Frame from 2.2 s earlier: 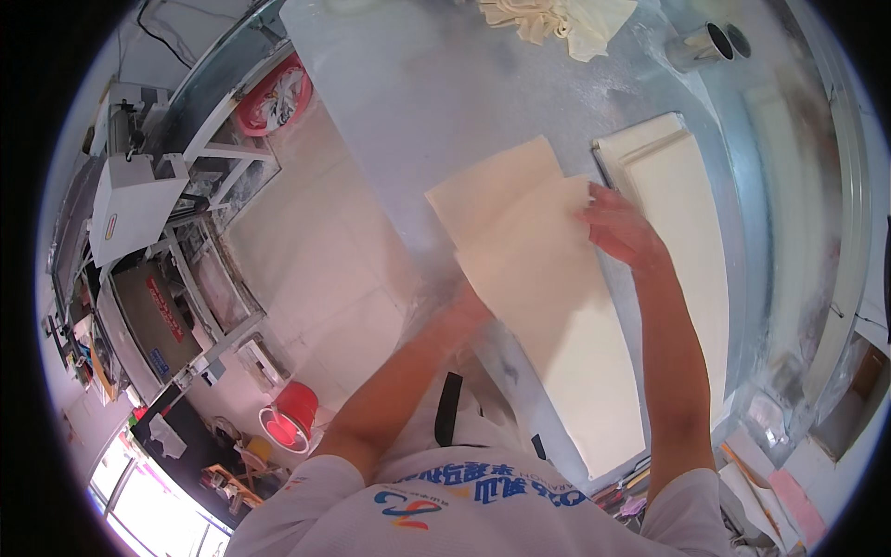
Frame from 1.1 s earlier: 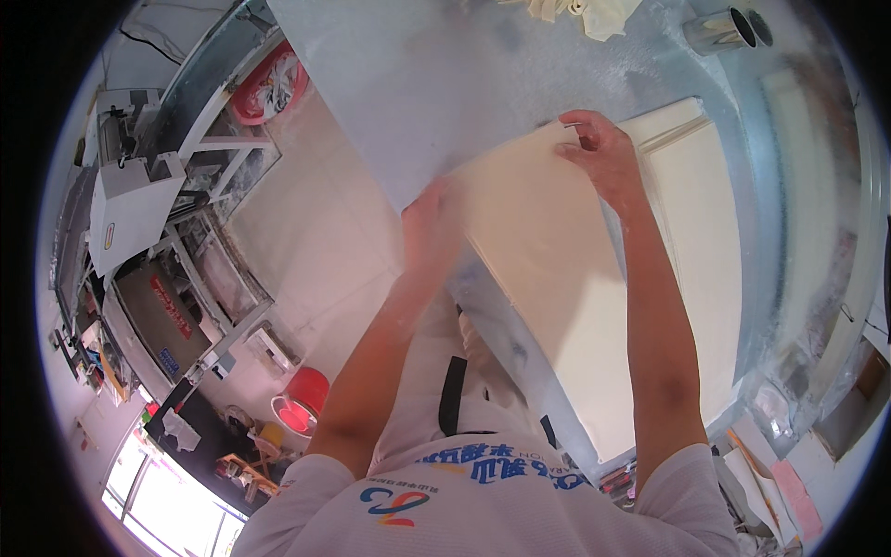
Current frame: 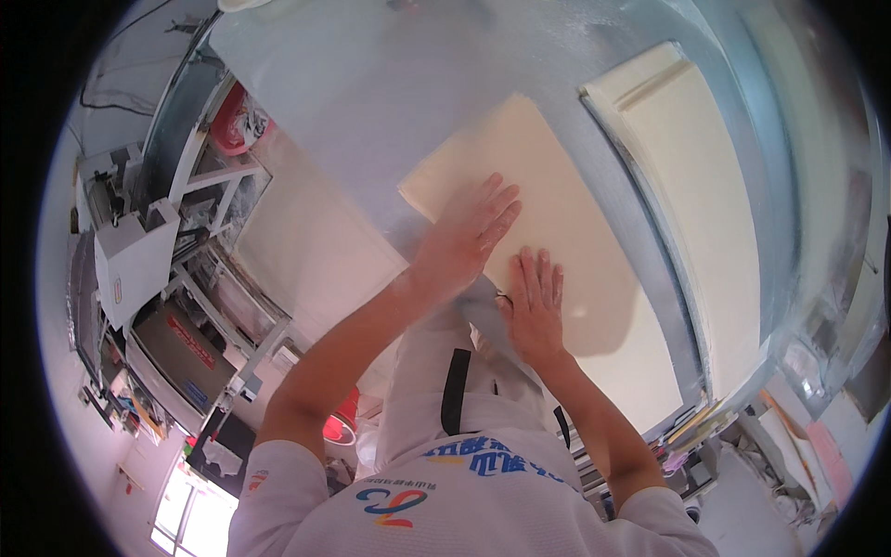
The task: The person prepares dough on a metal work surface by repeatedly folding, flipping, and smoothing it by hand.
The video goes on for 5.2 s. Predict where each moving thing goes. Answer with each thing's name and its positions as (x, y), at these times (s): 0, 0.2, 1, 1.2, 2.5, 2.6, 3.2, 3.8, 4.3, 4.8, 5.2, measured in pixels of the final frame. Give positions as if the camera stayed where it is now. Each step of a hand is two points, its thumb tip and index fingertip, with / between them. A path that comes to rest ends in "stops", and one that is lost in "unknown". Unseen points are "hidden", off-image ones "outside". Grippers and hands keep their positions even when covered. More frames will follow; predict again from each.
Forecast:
long pale dough sheet: (703, 216) (703, 216) (703, 216) (703, 216) (723, 305) (722, 306) (725, 311) (723, 312) (715, 292) (704, 282) (702, 251)
left hand: (493, 235)/(518, 207) (506, 237)/(527, 194) (529, 250)/(554, 202) (529, 234)/(543, 189) (720, 389)/(722, 385) (722, 388)/(723, 383) (717, 394)/(722, 391) (743, 380)/(742, 375) (749, 368)/(748, 363) (732, 398)/(733, 392) (741, 328)/(739, 325)
right hand: (506, 298)/(516, 259) (497, 295)/(512, 254) (583, 323)/(612, 300) (606, 359)/(633, 345) (712, 397)/(723, 391) (712, 396)/(723, 392) (716, 395)/(723, 394) (732, 405)/(727, 397) (731, 384)/(724, 384) (746, 377)/(740, 367) (771, 355)/(771, 345)

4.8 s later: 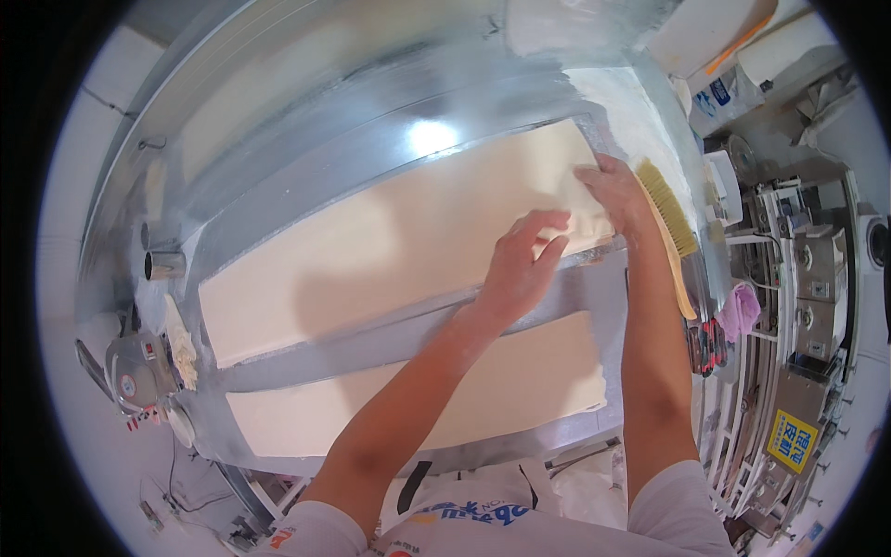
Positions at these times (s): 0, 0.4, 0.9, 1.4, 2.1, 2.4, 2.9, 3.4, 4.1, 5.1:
long pale dough sheet: (404, 241) (362, 251) (280, 332) (227, 420) (323, 427) (396, 399) (408, 391) (408, 395) (404, 392) (397, 394)
left hand: (563, 237)/(561, 226) (371, 258)/(378, 253) (161, 344)/(157, 308) (154, 494)/(147, 485) (162, 439)/(154, 421) (194, 411)/(185, 383) (202, 397)/(192, 365) (232, 426)/(222, 397) (266, 424)/(255, 396) (269, 412)/(248, 393)
right hand: (575, 162)/(570, 165) (480, 136)/(479, 127) (306, 426)/(303, 426) (217, 368)/(211, 361) (357, 474)/(333, 432) (531, 414)/(522, 385) (579, 390)/(581, 379) (584, 385)/(588, 373) (597, 375)/(603, 363) (554, 362)/(580, 340)

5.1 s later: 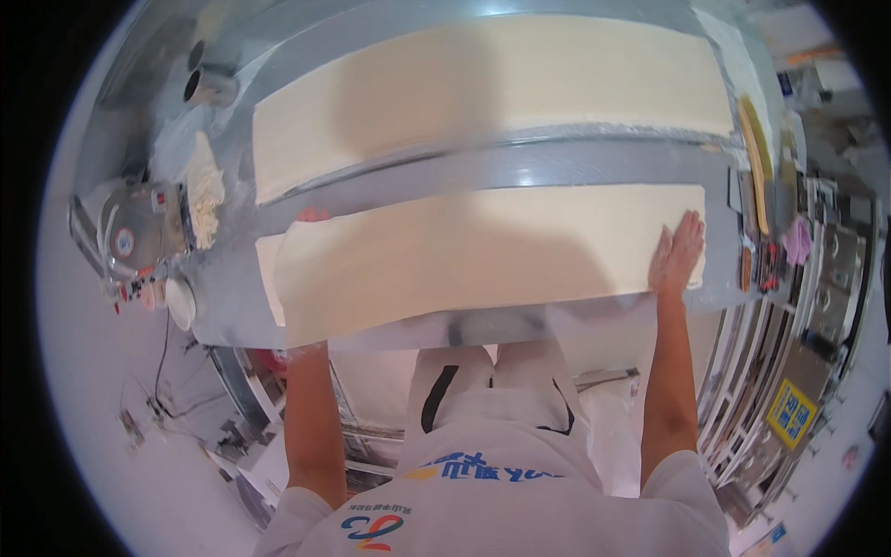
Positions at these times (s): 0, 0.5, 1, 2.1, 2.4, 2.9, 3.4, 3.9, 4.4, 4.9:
long pale dough sheet: (487, 248) (469, 250) (475, 222) (444, 233) (501, 267) stops
long pale dough sheet: (487, 77) (487, 77) (487, 77) (487, 77) (487, 77) (487, 77) (487, 77) (487, 96) (475, 93) (471, 98)
left hand: (331, 247)/(311, 215) (324, 267)/(315, 243) (309, 288)/(312, 264) (299, 317)/(289, 314) (349, 275)/(320, 251) (334, 268)/(296, 253) (336, 252)/(305, 244) (700, 135)/(705, 121) (708, 118)/(702, 112) (708, 93)/(701, 90)
right hand: (666, 230)/(691, 214) (354, 219)/(364, 195) (265, 267)/(271, 265) (288, 251)/(271, 245) (368, 272)/(351, 251) (432, 274)/(420, 240) (649, 254)/(663, 220) (724, 143)/(726, 117) (726, 137)/(725, 112) (733, 120)/(733, 111)

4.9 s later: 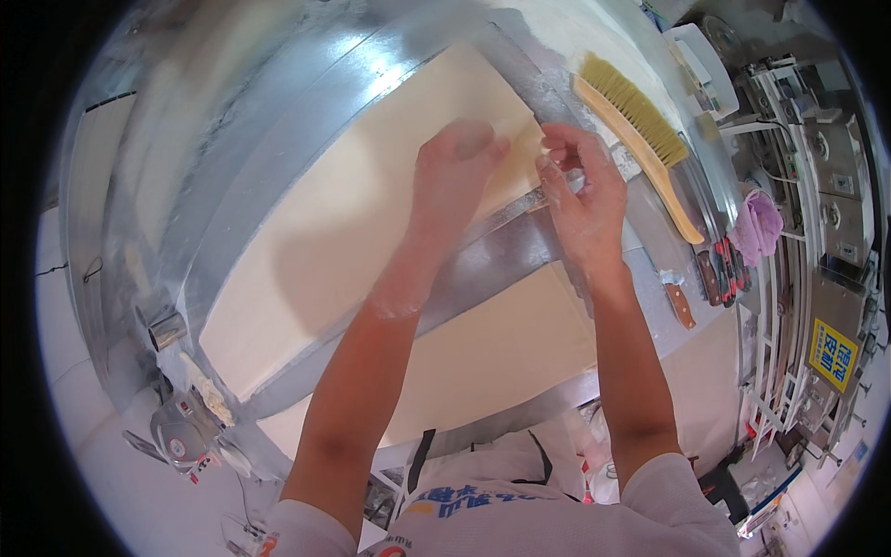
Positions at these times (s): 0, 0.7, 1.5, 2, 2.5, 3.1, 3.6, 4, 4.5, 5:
long pale dough sheet: (351, 216) (332, 244) (257, 399) (286, 473) (327, 442) (400, 379) (401, 382) (393, 392) stops
left hand: (498, 138)/(489, 137) (355, 241)/(361, 233) unknown
right hand: (548, 161)/(549, 138) (461, 91)/(477, 78) (292, 418)/(286, 416) (235, 409)/(232, 406) (343, 423)/(322, 399) (565, 362)/(565, 337) (579, 349)/(583, 328) (586, 333)/(593, 315) (607, 321)/(611, 309) (624, 312)/(631, 310)

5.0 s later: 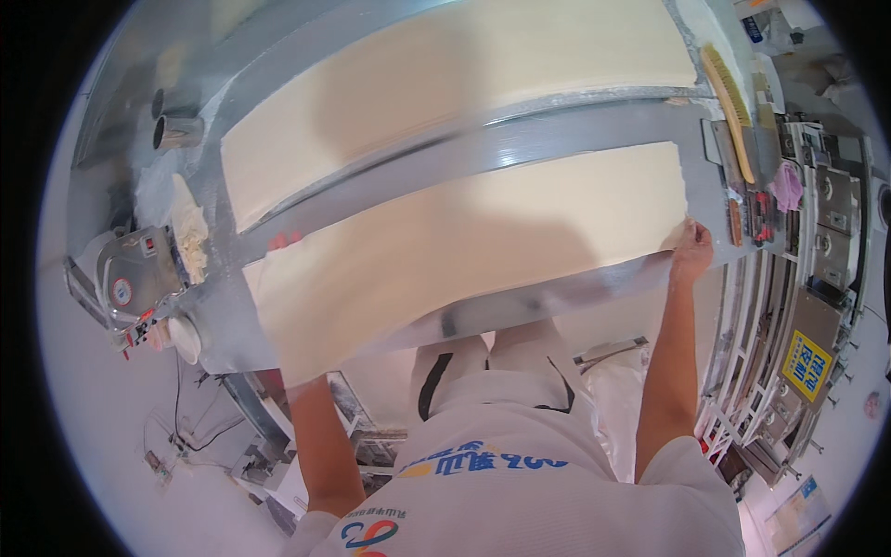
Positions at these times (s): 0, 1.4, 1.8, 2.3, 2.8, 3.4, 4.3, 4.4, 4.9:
long pale dough sheet: (473, 237) (475, 243) (464, 243) (481, 227) (454, 210) (443, 210) (476, 263) stops
left hand: (276, 276)/(279, 242) (294, 269)/(294, 240) (289, 288)/(287, 268) (297, 286)/(289, 273) (283, 314)/(286, 293) (299, 326)/(307, 329) (320, 276)/(281, 267) (328, 277)/(288, 265) (308, 278)/(279, 270)
right hand: (690, 220)/(690, 224) (472, 256)/(452, 220) (483, 246)/(464, 212) (264, 247)/(301, 238) (250, 275)/(258, 272) (256, 267)/(259, 260) (390, 288)/(372, 258) (383, 292)/(364, 261) (607, 217)/(621, 179)

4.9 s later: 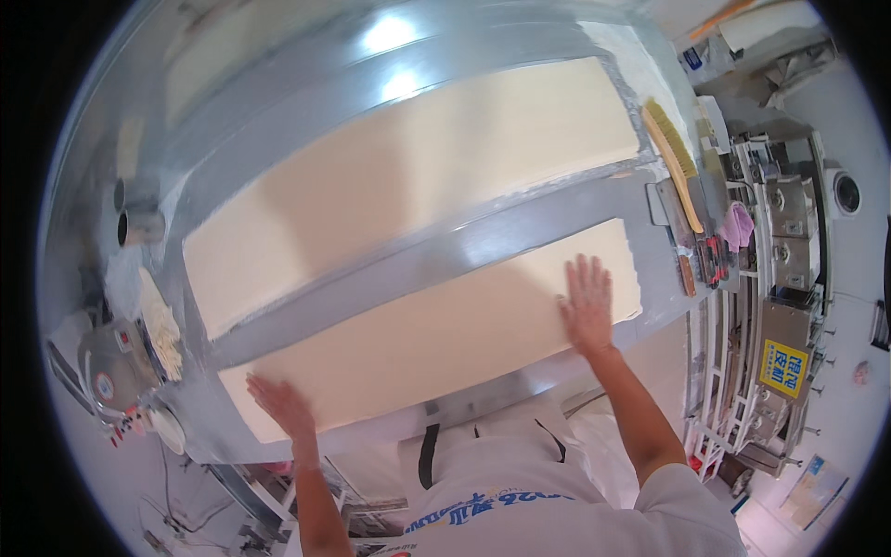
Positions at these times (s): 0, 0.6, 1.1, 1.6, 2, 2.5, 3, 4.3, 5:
long pale dough sheet: (404, 167) (449, 152) (455, 142) (457, 142) (463, 140) (457, 139) (456, 143) (328, 209) (206, 399)
left hand: (284, 380)/(255, 373) (616, 159)/(615, 147) (616, 148)/(612, 140) (604, 122)/(600, 114) (622, 144)/(621, 137) (611, 128)/(605, 128) (609, 108)/(601, 109) (351, 148)/(329, 123) (218, 481)/(207, 465)
right hand: (561, 301)/(571, 263) (638, 160)/(632, 135) (636, 152)/(631, 136) (630, 148)/(629, 140) (633, 135)/(631, 132) (631, 134)/(634, 129) (618, 141)/(637, 119) (289, 320)/(269, 298) (224, 341)/(202, 339)

